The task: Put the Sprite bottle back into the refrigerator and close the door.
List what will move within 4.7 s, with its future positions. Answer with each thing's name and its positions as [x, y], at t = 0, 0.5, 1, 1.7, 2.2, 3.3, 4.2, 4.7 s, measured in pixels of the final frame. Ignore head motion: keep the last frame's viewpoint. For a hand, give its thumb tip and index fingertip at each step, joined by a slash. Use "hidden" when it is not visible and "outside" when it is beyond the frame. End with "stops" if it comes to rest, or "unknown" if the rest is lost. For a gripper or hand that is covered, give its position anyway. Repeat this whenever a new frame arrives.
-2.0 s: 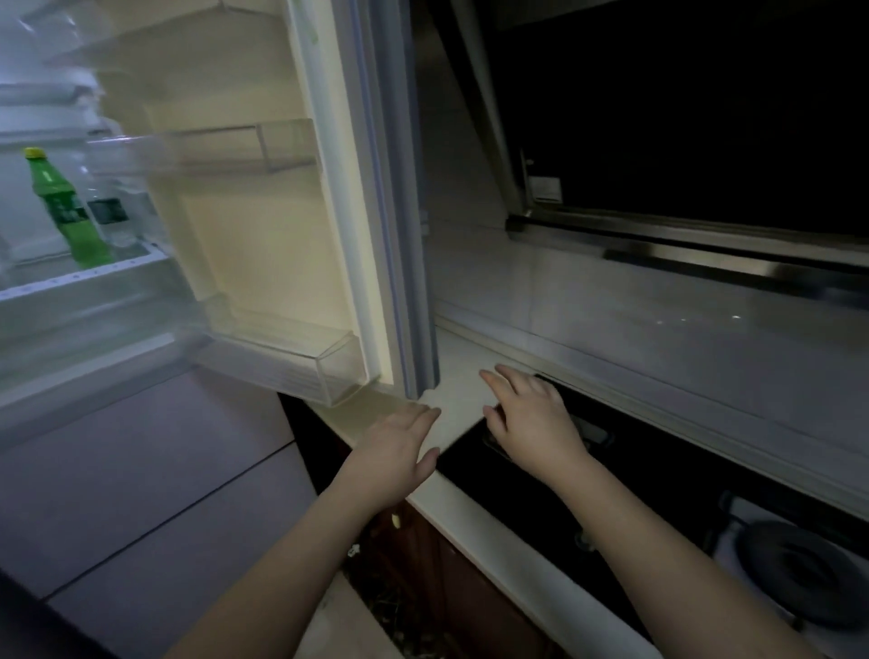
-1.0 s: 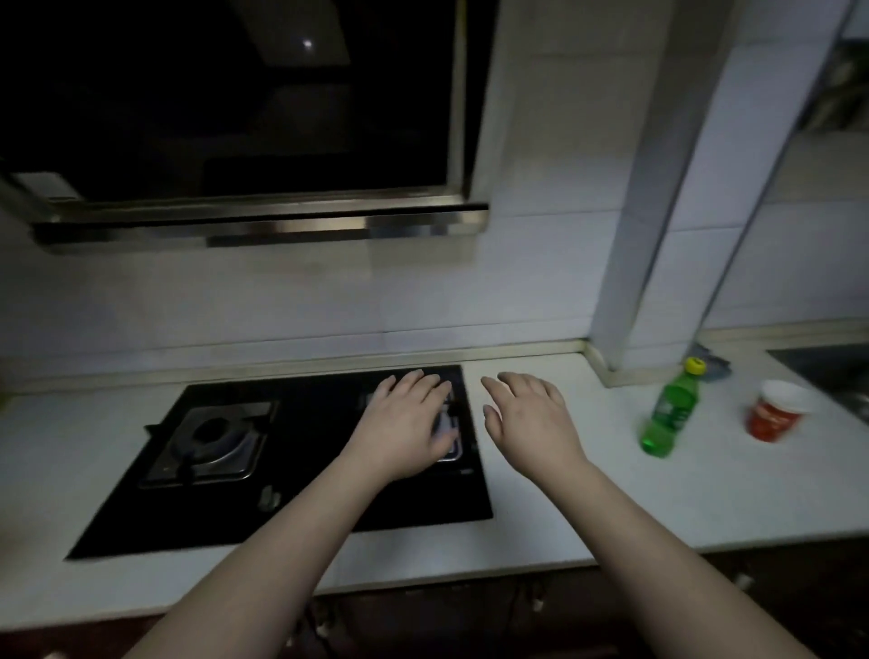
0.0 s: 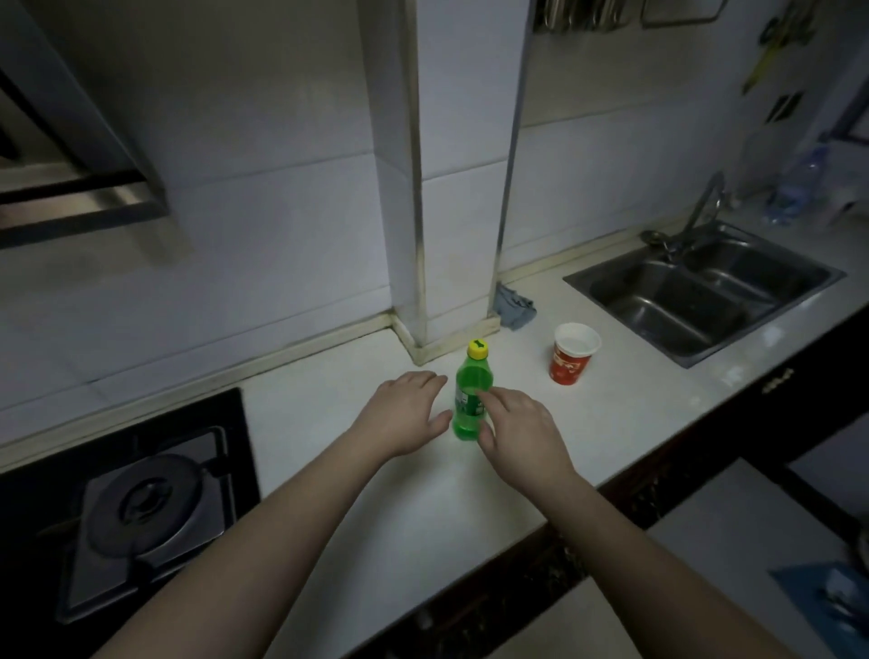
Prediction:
green Sprite bottle with yellow cap: [471, 394] [474, 388] [478, 386] [464, 365] [350, 433] hidden hidden hidden
left hand: [450, 408]/[444, 369] [488, 381]/[463, 345] [502, 384]/[478, 360] [500, 349]/[471, 327] [398, 408]/[344, 395] unknown
right hand: [482, 425]/[480, 395] [504, 417]/[497, 386] [524, 425]/[516, 391] [496, 396]/[482, 395] [385, 456]/[368, 462] unknown

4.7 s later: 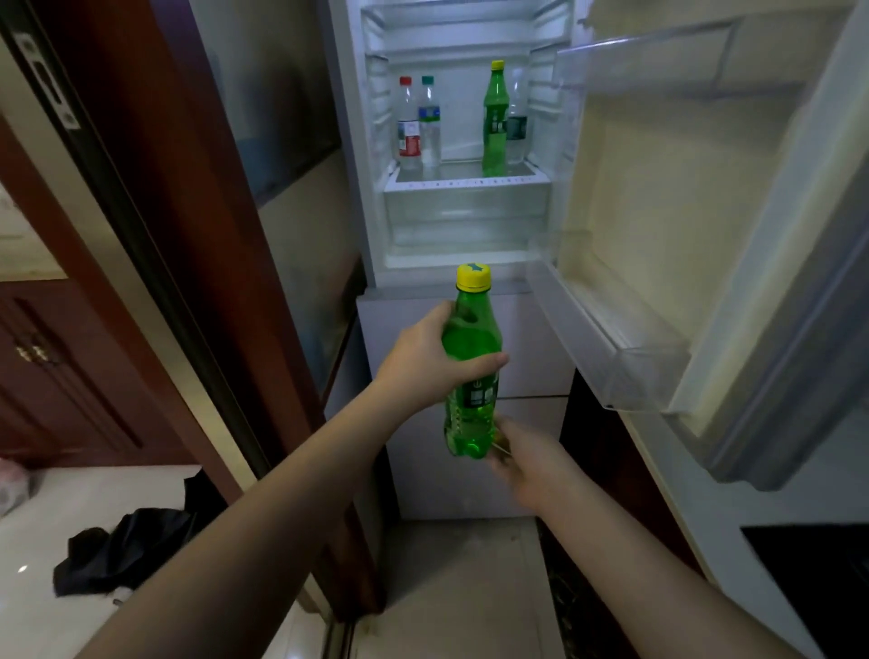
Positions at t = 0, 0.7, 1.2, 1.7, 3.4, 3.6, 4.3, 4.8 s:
green Sprite bottle with yellow cap: [471, 364] [456, 229] [465, 223] [488, 214] [456, 131] [454, 125] stops
left hand: [509, 356]/[477, 320] [482, 205]/[461, 189] [485, 198]/[471, 187] [505, 194]/[495, 179] [474, 108]/[454, 103] [471, 101]/[450, 96] [467, 95]/[450, 93] [471, 101]/[452, 98]
right hand: [487, 418]/[478, 416] [463, 281]/[454, 289] [472, 278]/[463, 281] [495, 267]/[485, 267] [464, 171]/[461, 171] [466, 165]/[460, 167] [458, 154]/[453, 155] [462, 154]/[455, 162]

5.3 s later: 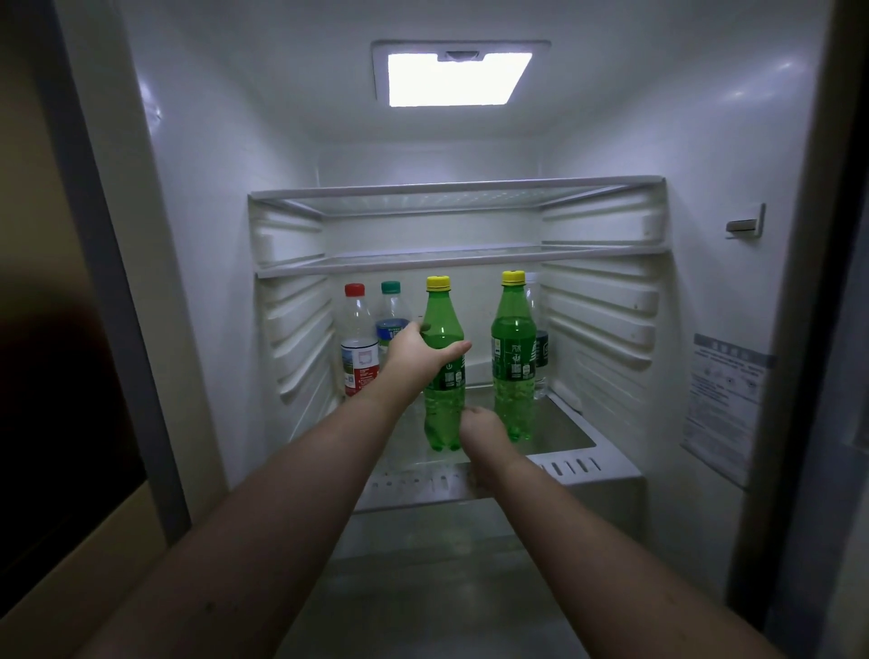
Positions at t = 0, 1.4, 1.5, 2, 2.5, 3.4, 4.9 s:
upper refrigerator door: [842, 435] [842, 435] [842, 435] [842, 435] [842, 435] [842, 435] [643, 343]
left hand: [470, 342]/[431, 329] [475, 585]/[445, 502] [475, 630]/[443, 537] outside unknown
right hand: [460, 414]/[449, 418] [514, 569]/[512, 516] [522, 613]/[517, 545] outside unknown

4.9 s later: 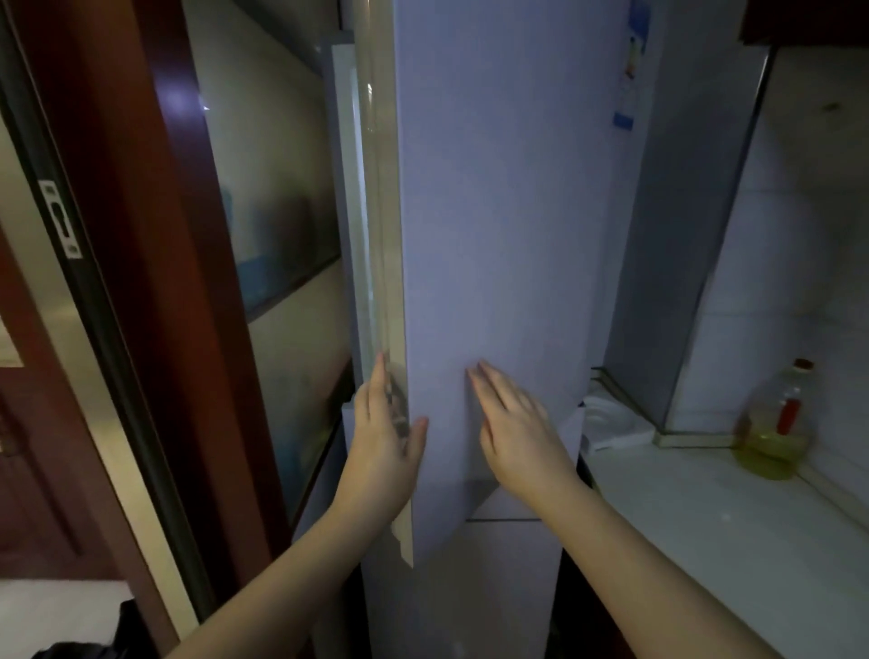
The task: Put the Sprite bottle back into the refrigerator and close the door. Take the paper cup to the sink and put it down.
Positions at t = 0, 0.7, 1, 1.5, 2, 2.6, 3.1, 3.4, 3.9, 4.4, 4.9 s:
upper refrigerator door: [489, 204] [459, 195] [456, 203] [459, 195] [459, 194] [437, 201] [437, 201] [437, 201] [437, 201] hidden hidden
left hand: [428, 413]/[381, 352] [374, 370]/[351, 316] [370, 349]/[347, 298] [375, 356]/[367, 308] [384, 342]/[380, 314] [382, 360]/[379, 339] [439, 410]/[435, 394] [526, 458]/[521, 434] outside unknown
right hand: [490, 419]/[474, 368] [418, 381]/[408, 339] [413, 357]/[417, 326] [415, 347]/[412, 317] [416, 349]/[415, 316] [411, 353]/[416, 325] [468, 410]/[478, 378] [557, 462]/[571, 425] outside unknown

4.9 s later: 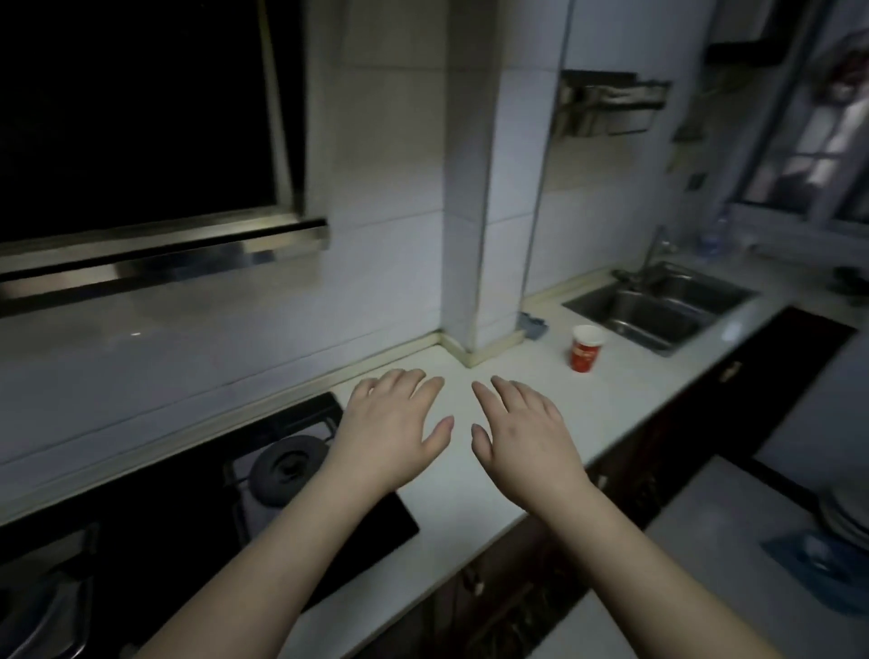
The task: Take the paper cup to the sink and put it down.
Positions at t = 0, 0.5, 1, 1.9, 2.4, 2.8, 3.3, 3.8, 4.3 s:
red and white paper cup: [585, 348] [585, 348] [585, 348] [585, 348] [585, 348] [585, 348] [580, 347] [585, 341] [594, 323]
left hand: [447, 420]/[431, 393] [648, 375]/[631, 344] [690, 350]/[668, 333] [623, 320]/[609, 307] [603, 331]/[585, 326] [591, 349]/[570, 346] [581, 359]/[566, 361] [579, 360]/[575, 367] [575, 347]/[587, 350]
right hand: [479, 437]/[485, 401] [662, 398]/[663, 373] [702, 375]/[695, 358] [630, 330]/[627, 312] [603, 334]/[593, 321] [590, 344]/[577, 318] [588, 345]/[572, 321] [593, 338]/[578, 319] [602, 321]/[583, 294]

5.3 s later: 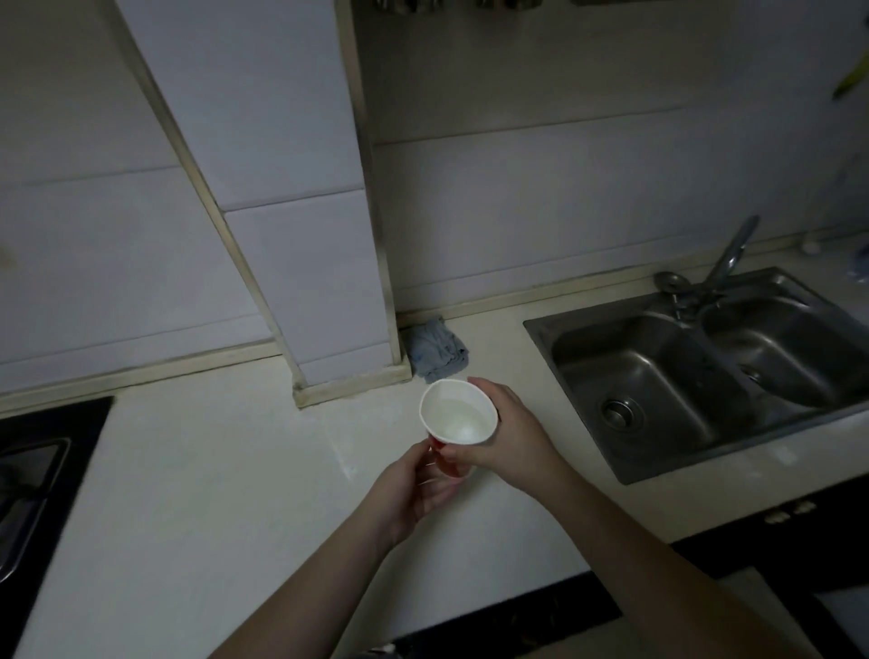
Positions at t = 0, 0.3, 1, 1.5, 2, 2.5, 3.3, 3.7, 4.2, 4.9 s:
red and white paper cup: [456, 424] [487, 429] [780, 508] outside outside outside outside outside outside outside
left hand: [437, 440]/[455, 450] [458, 444]/[475, 456] [720, 505]/[729, 532] outside outside outside outside outside outside outside
right hand: [440, 453]/[464, 376] [467, 453]/[498, 387] [790, 531]/[843, 469] outside outside outside outside outside outside outside

